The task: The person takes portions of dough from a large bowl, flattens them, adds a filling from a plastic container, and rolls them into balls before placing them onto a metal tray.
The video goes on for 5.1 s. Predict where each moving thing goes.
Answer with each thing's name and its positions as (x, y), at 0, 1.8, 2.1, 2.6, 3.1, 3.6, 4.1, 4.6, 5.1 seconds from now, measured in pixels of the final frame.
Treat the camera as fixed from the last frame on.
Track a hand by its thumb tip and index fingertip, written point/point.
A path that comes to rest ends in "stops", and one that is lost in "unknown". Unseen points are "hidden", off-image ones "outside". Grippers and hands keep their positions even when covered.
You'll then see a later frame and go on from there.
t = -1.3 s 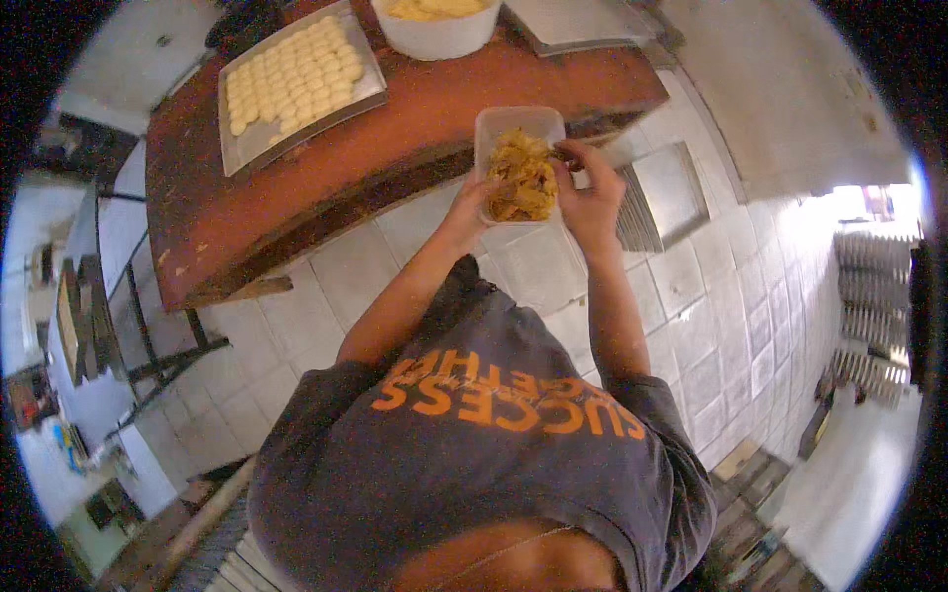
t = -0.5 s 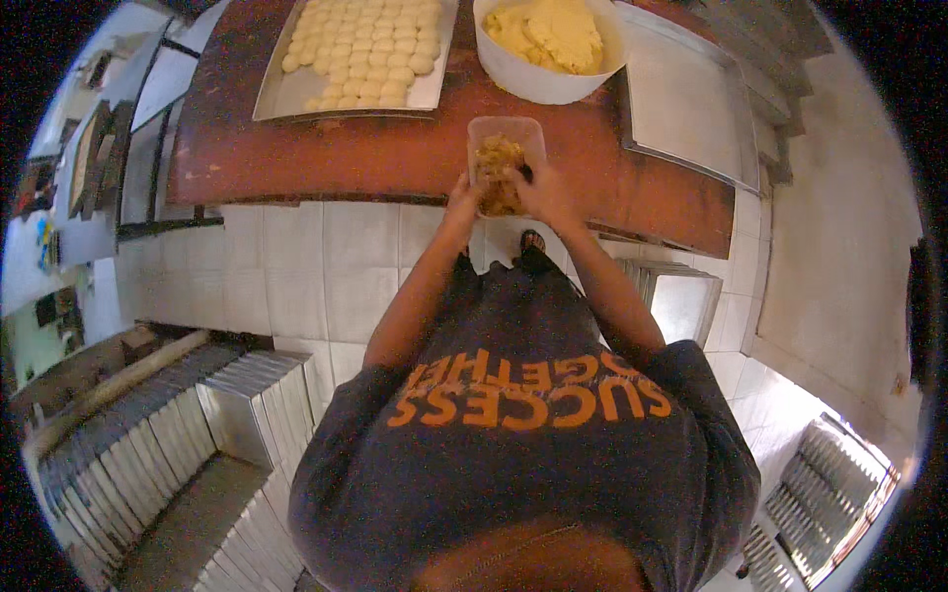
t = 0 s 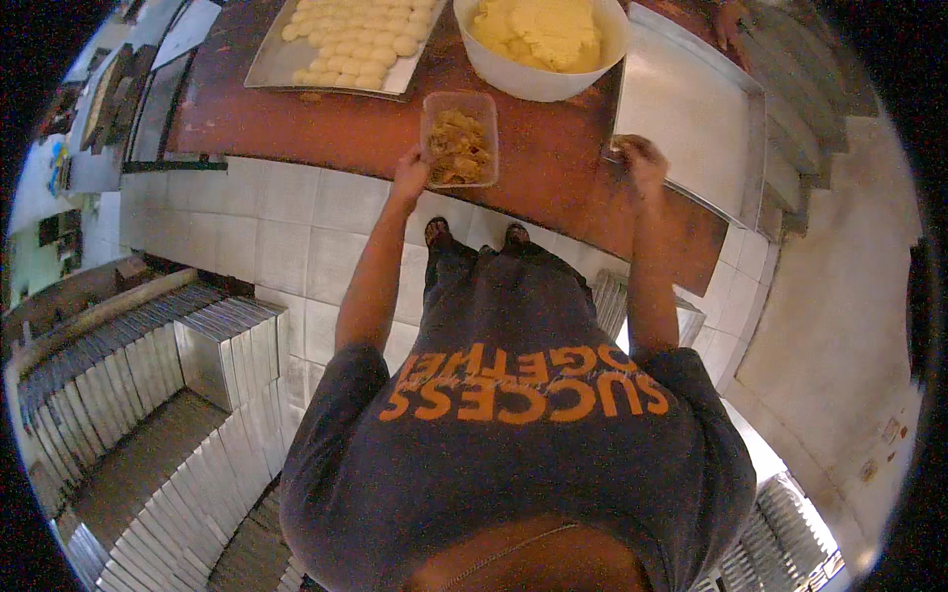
clear plastic container of filling: (459, 141) (434, 87) stops
pale dough ball: hidden (323, 97) (364, 148) (463, 82) (545, 104) (543, 81) (420, 106) (415, 89) (426, 78)
left hand: (440, 152)/(441, 151) (322, 100)/(326, 83) (372, 154)/(365, 146) (451, 76)/(461, 75) (523, 75)/(547, 83) (514, 58)/(546, 58) (431, 100)/(442, 96) (433, 85)/(445, 81) (427, 80)/(446, 78)
right hand: (622, 143)/(620, 137) (564, 55)/(581, 55) (569, 62)/(575, 50) (551, 78)/(546, 62) (573, 94)/(573, 90) (549, 97)/(564, 75) (447, 110)/(449, 92) (436, 104)/(433, 84) (445, 95)/(447, 77)

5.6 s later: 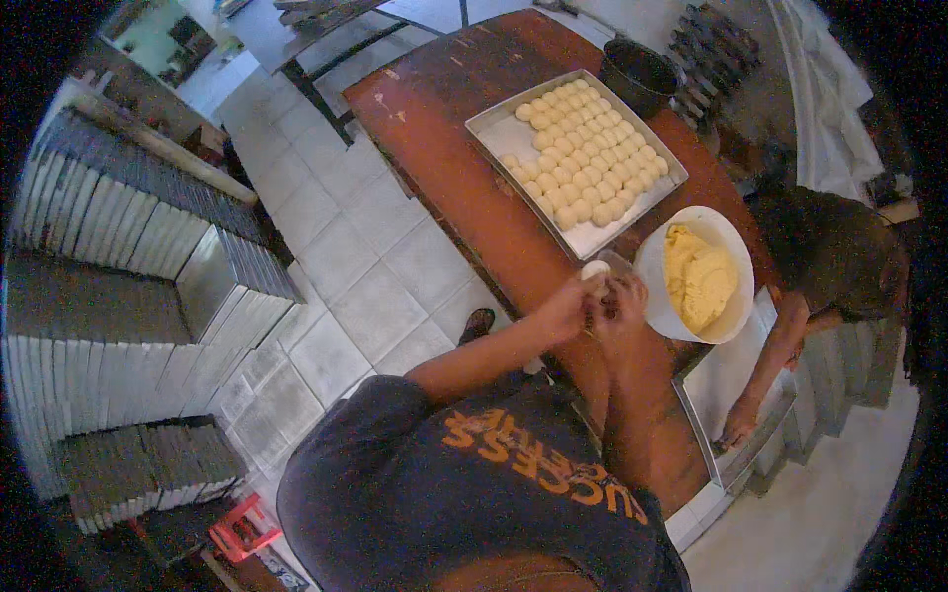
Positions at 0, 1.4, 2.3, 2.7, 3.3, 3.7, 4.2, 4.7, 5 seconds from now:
pale dough ball: (595, 272) (604, 280) (644, 284) (668, 359) (700, 457) (699, 442) (694, 387) stops
left hand: (607, 282)/(612, 276) (617, 290)/(619, 283) (644, 294)/(647, 295) (664, 378)/(672, 364) (693, 455)/(706, 462) (663, 413)/(664, 401) (583, 314)/(585, 304) (575, 222)/(575, 205) (576, 214)/(573, 206)
right hand: (605, 297)/(614, 283) (621, 298)/(631, 286) (648, 312)/(660, 304) (673, 403)/(688, 397) (706, 465)/(703, 448) (712, 448)/(719, 430) (695, 393)/(700, 388) (686, 397)/(691, 395) (683, 375)/(690, 371)

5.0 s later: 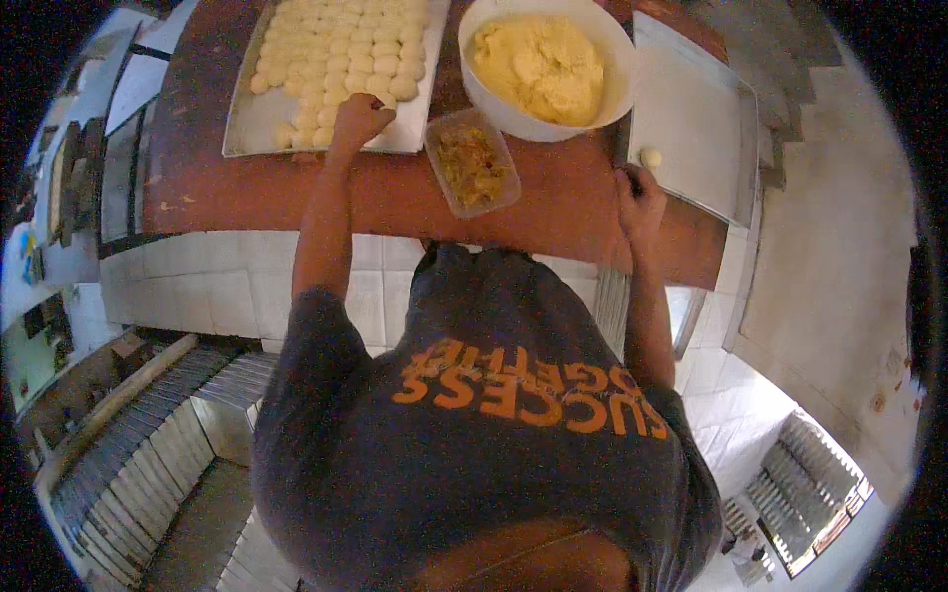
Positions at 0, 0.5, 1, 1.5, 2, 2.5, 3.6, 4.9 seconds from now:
pale dough ball: (376, 104) (380, 201) (388, 184) (544, 144) (593, 142) (545, 172) (714, 222) (693, 220)
left hand: (379, 115)/(372, 109) (377, 205)/(356, 186) (396, 181)/(396, 178) (533, 132)/(537, 125) (573, 144)/(584, 133) (559, 160)/(545, 148) (701, 214)/(700, 204) (680, 216)/(676, 206)
right hand: (619, 171)/(623, 161) (561, 94)/(559, 82) (587, 93)/(573, 82) (564, 156)/(561, 138) (586, 162)/(594, 146) (555, 171)/(558, 153) (695, 231)/(706, 223) (684, 227)/(696, 216)

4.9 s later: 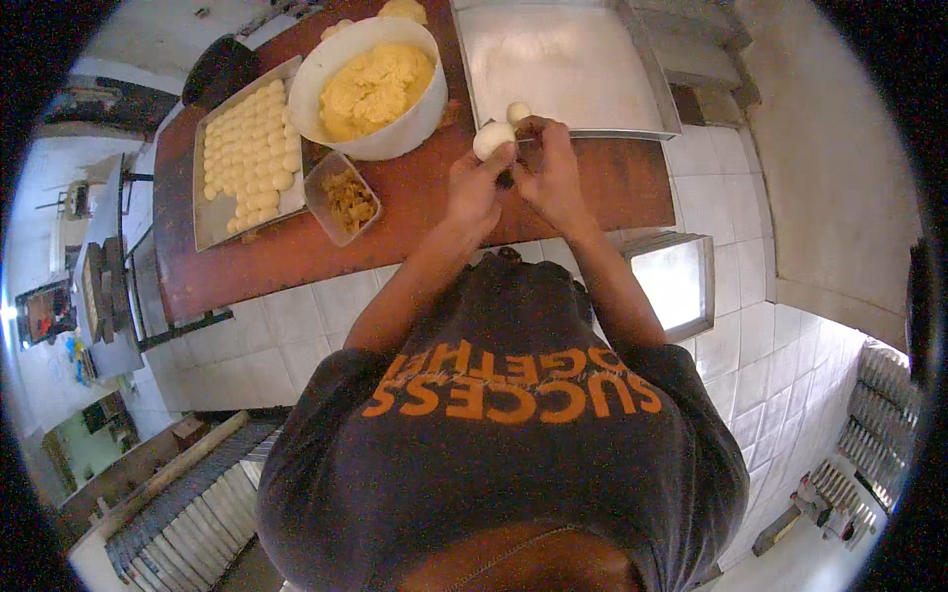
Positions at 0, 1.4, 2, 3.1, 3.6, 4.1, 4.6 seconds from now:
pale dough ball: (495, 141) (530, 204) (579, 112) stops
pale dough ball: hidden hidden hidden (292, 238) (296, 255) (414, 160) (516, 149)
left hand: (506, 148)/(508, 141) (530, 220)/(524, 204) (348, 257)/(344, 253) (289, 230)/(278, 225) (308, 246)/(309, 243) (411, 155)/(423, 149) (499, 142)/(526, 136)
right hand: (516, 156)/(521, 136) (545, 187)/(524, 190) (593, 110)/(597, 96) (395, 116)/(396, 98) (395, 94)/(397, 91) (430, 167)/(426, 153) (528, 163)/(530, 149)

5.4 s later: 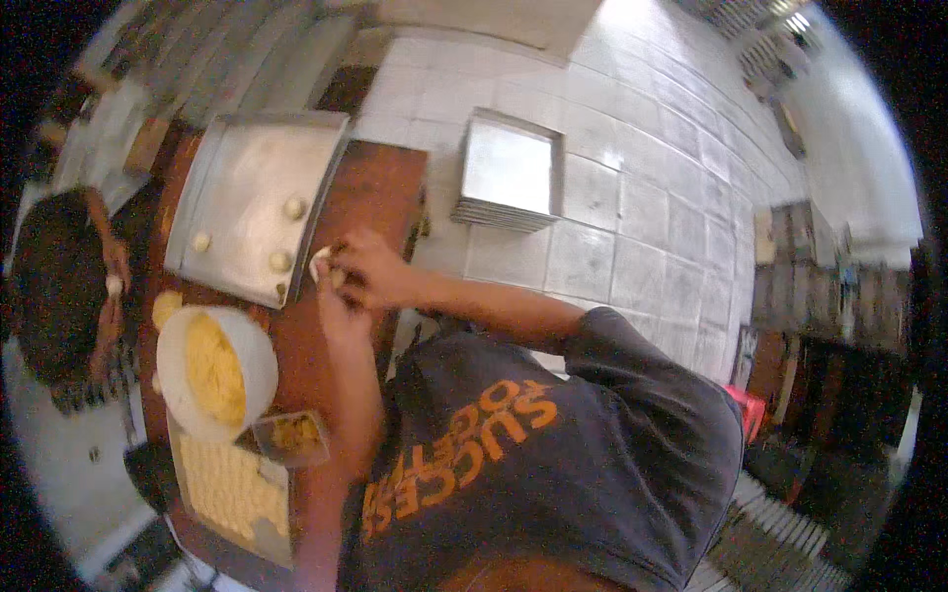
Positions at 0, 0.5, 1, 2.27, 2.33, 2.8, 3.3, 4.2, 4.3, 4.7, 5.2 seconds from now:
pale dough ball: (321, 265) (322, 329) (309, 373) (288, 257) (293, 250) (336, 229) (361, 221) (313, 152) stops
pale dough ball: hidden hidden hidden hidden hidden hidden hidden hidden hidden (250, 447) (320, 485)
left hand: (320, 262)/(337, 249) (316, 334)/(333, 313) (306, 384)/(322, 358) (312, 256)/(306, 246) (306, 247)/(297, 240) (334, 243)/(324, 224) (369, 231)/(357, 219) (308, 499)/(302, 501) (281, 498)/(274, 501) (253, 450)/(244, 454) (324, 484)/(310, 490)
right hand: (343, 277)/(337, 262) (342, 339)/(334, 327) (328, 391)/(314, 382) (323, 261)/(311, 252) (326, 243)/(316, 234) (331, 204)/(318, 215) (358, 196)/(347, 216) (310, 152)/(305, 146) (312, 192)/(307, 184) (324, 318)/(317, 305) (229, 374)/(216, 364)

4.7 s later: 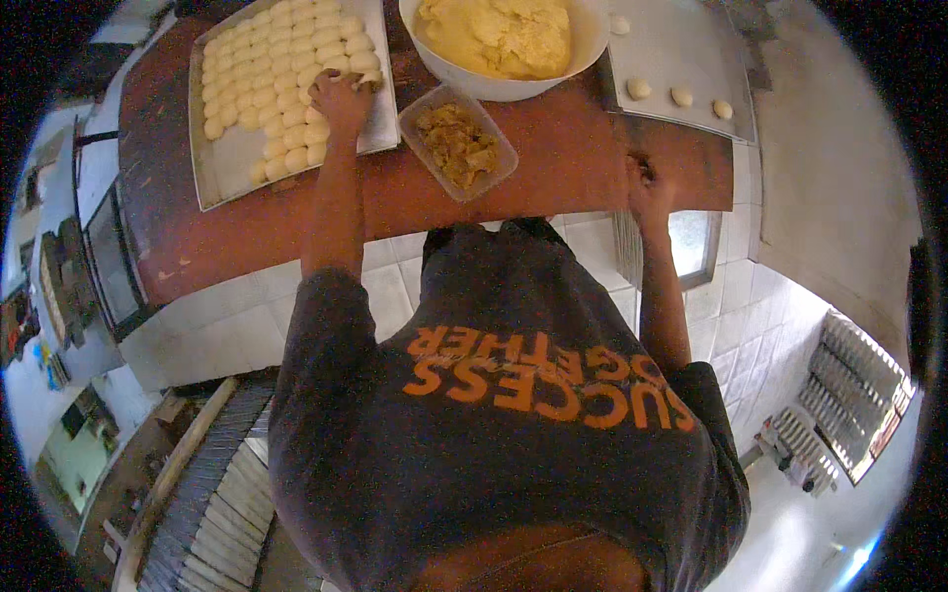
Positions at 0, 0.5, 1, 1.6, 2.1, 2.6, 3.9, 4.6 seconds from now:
pale dough ball: (367, 81) (371, 194) (371, 190) (604, 116) (612, 94) (677, 166) (751, 179) (761, 190)
left hand: (365, 87)/(351, 77) (374, 197)/(355, 183) (372, 183)/(376, 179) (601, 101)/(606, 97) (595, 90)/(615, 90) (682, 154)/(677, 155) (759, 201)/(753, 190) (763, 195)/(757, 190)
right hand: (628, 166)/(633, 154) (513, 44)/(518, 25) (566, 45)/(549, 47) (619, 117)/(626, 104) (649, 121)/(653, 98) (677, 185)/(692, 180) (739, 189)/(754, 186) (755, 210)/(774, 203)

